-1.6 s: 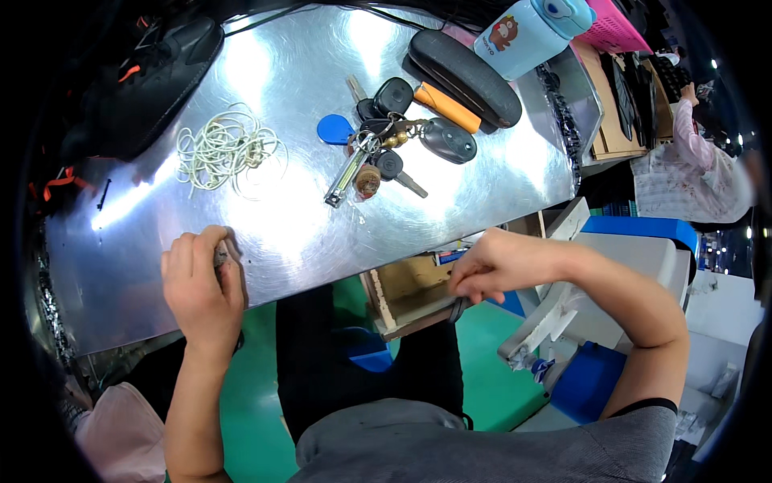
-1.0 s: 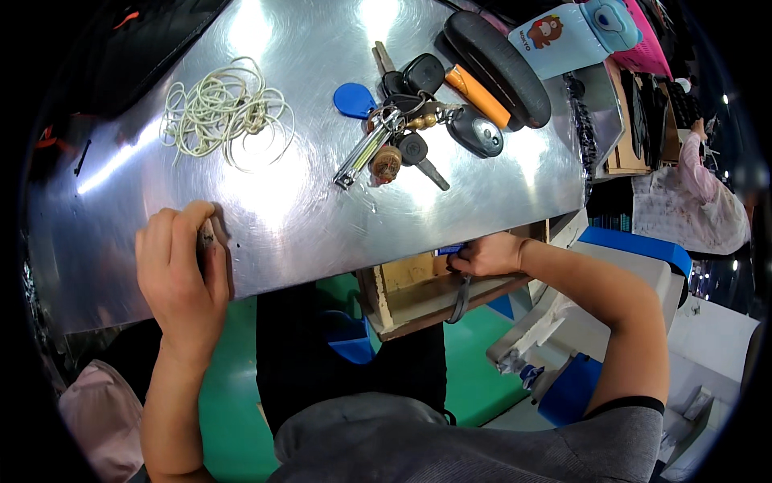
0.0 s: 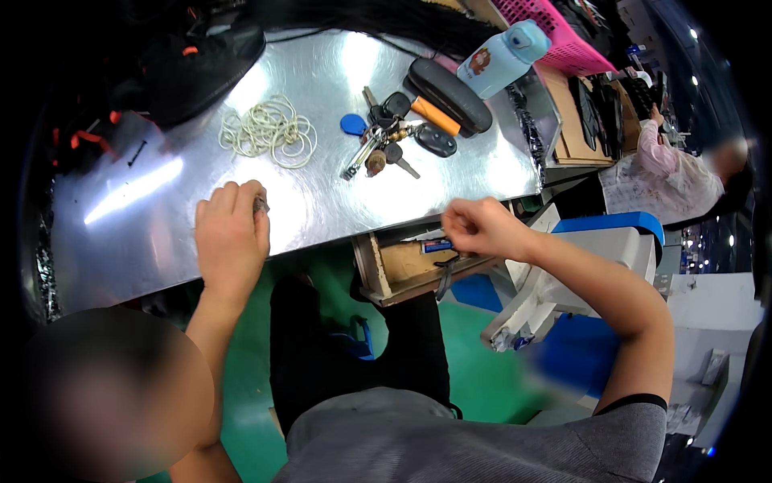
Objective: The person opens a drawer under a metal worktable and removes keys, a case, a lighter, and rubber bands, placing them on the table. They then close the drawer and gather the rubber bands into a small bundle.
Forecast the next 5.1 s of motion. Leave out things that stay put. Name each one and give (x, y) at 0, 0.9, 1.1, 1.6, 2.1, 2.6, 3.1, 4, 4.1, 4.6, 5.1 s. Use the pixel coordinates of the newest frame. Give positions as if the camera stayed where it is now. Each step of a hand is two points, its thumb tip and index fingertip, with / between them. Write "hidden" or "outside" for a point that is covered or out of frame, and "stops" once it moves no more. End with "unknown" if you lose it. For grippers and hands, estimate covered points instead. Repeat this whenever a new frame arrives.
black-handled pliers: hidden hidden hidden hidden hidden hidden (490, 209) (467, 220) (451, 233) (393, 260) (397, 259)
left hand: (257, 209)/(260, 194) (260, 209)/(258, 192) (257, 207)/(257, 193) (261, 207)/(260, 191) (274, 196)/(270, 186) (273, 181)/(271, 172) (262, 196)/(257, 185) (250, 212)/(256, 191) stops
right hand: (454, 235)/(455, 231) (423, 147)/(419, 155) (333, 112)/(339, 109) (447, 236)/(443, 233) (466, 243)/(470, 233) (498, 230)/(491, 207) (479, 196)/(478, 191) (448, 254)/(450, 232) (441, 263)/(444, 240) (399, 282)/(391, 254) (423, 244)/(404, 229)

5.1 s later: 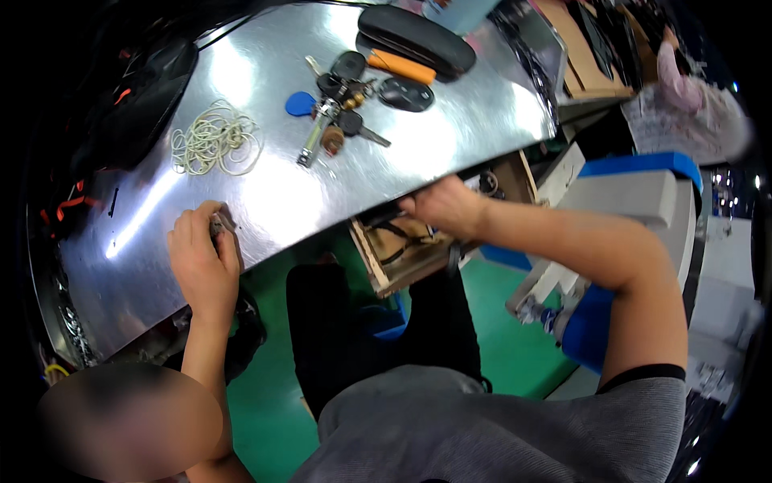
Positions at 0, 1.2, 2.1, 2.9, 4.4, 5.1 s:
small gray metal tool: (222, 223) (206, 208) (209, 239) hidden (465, 208) (475, 203)
left hand: (219, 228)/(218, 205) (208, 211)/(205, 195) (223, 238)/(214, 229) (409, 224)/(402, 208) (384, 71)/(399, 61) (401, 252)/(399, 239)
right hand: (427, 210)/(404, 197) (423, 181)/(423, 177) (414, 185)/(422, 180) (447, 290)/(447, 272) (455, 217)/(463, 199) (469, 207)/(474, 193)

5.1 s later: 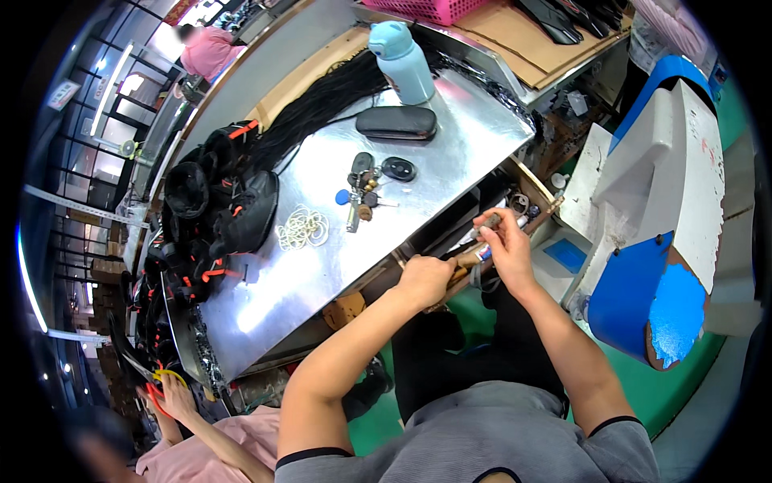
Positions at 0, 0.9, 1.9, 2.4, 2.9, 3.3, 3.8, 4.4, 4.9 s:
wooden drawer: (475, 237) (475, 237) (475, 237) (475, 237) (475, 237) (475, 237) (475, 237) (475, 237) (490, 216)
bunch of keys with fobs: (368, 188) (404, 188) hidden hidden hidden hidden hidden hidden hidden
black glasses case: (396, 123) (396, 123) (396, 123) (396, 123) (396, 123) (421, 124) (492, 201) (516, 217) (504, 213)
small gray metal tool: (490, 223) (505, 216) (449, 244) hidden hidden hidden hidden hidden hidden
left hand: (450, 278)/(448, 268) (386, 195)/(380, 182) (409, 271)/(411, 266) (415, 289)/(416, 283) (409, 296)/(412, 293) (406, 314)/(408, 309) (415, 319)/(418, 315) (396, 332)/(397, 327) (383, 337)/(383, 329)
right hand: (486, 228)/(486, 215) (501, 217)/(502, 205) (449, 252)/(451, 242) (463, 279)/(465, 265) (424, 151)/(426, 135) (451, 145)/(450, 105) (534, 209)/(504, 175) (541, 210)/(521, 194) (511, 232)/(521, 215)

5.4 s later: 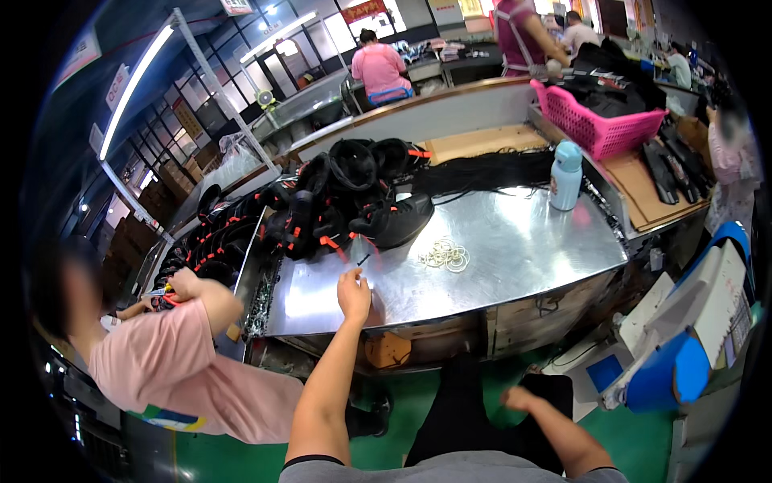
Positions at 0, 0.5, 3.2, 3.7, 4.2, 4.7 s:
left hand: (364, 280)/(361, 271) (361, 284)/(357, 275) (418, 375)/(419, 372) (421, 384)/(419, 379) (394, 384)/(388, 375) (433, 380)/(426, 372)
right hand: (502, 403)/(502, 401) (489, 458)/(490, 460) (412, 314)/(401, 311) (426, 335)/(415, 323) (408, 321)/(406, 313) (460, 389)/(453, 393)

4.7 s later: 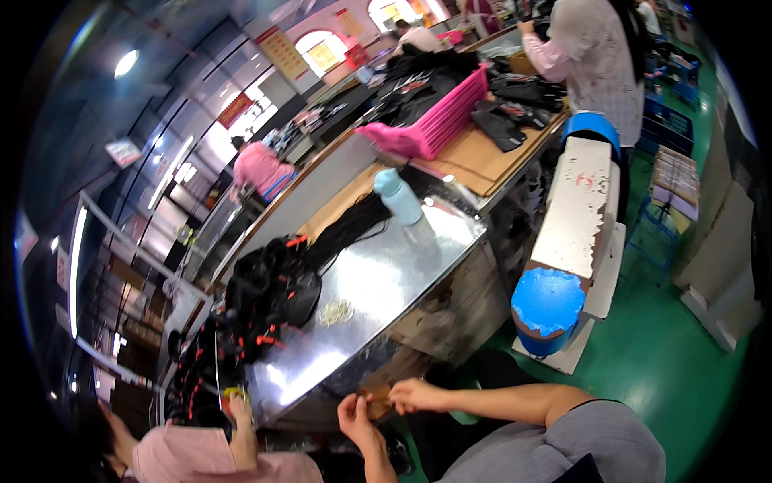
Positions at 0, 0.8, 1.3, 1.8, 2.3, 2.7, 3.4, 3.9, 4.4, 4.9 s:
long black shoelace: (379, 400) (380, 346) (379, 361) (382, 354) (343, 295) (335, 219) hidden hidden hidden hidden
left hand: (363, 400)/(356, 396) (362, 411)/(370, 411) (348, 440)/(353, 438) (349, 443)/(352, 443) (303, 404)/(308, 404) (272, 277)/(275, 278) (332, 352)/(322, 344) (333, 348)/(326, 341) (334, 357)/(325, 347) (304, 313)/(285, 305)
right hand: (390, 399)/(389, 404) (411, 244)/(402, 244) (422, 232)/(412, 231) (404, 273)/(398, 281) (362, 202)/(360, 208) (373, 131)/(373, 135) (393, 188)/(388, 183) (495, 412)/(501, 412) (476, 399)/(478, 405) (441, 364)/(449, 365)

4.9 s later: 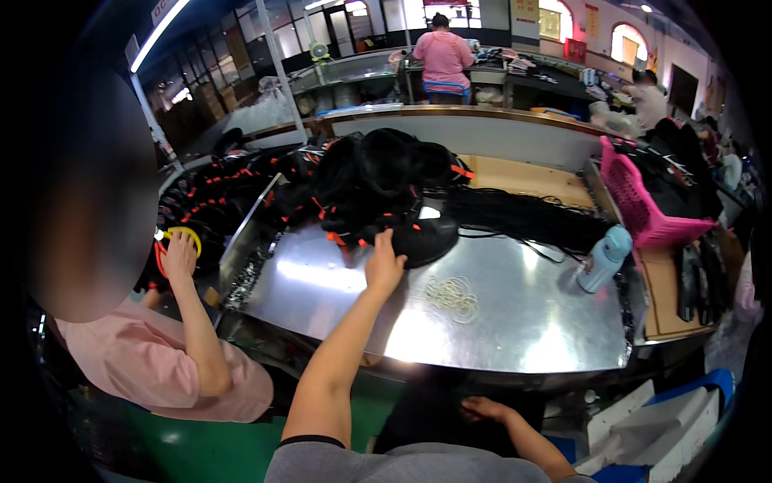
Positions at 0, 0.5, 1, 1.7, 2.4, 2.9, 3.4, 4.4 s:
black shoe with orange tabs: (413, 242) (322, 282) (307, 271) stops
bunch of pale rubber bands: (451, 297) (451, 297) (458, 300) (464, 308) (469, 306) (482, 307) (497, 313) (498, 322)
left hand: (406, 256)/(394, 229) (313, 302)/(298, 287) (429, 316)/(431, 299) (448, 313)/(449, 304) (463, 277)/(461, 277) (494, 321)/(499, 315) (491, 313)/(490, 307) (489, 320)/(492, 320)
right hand: (463, 403)/(465, 407) (469, 345)/(465, 342) (496, 308)/(497, 303) (514, 322)/(516, 311) (518, 289)/(512, 292) (514, 310)/(505, 306) (547, 316)/(541, 312) (509, 327)/(511, 320)

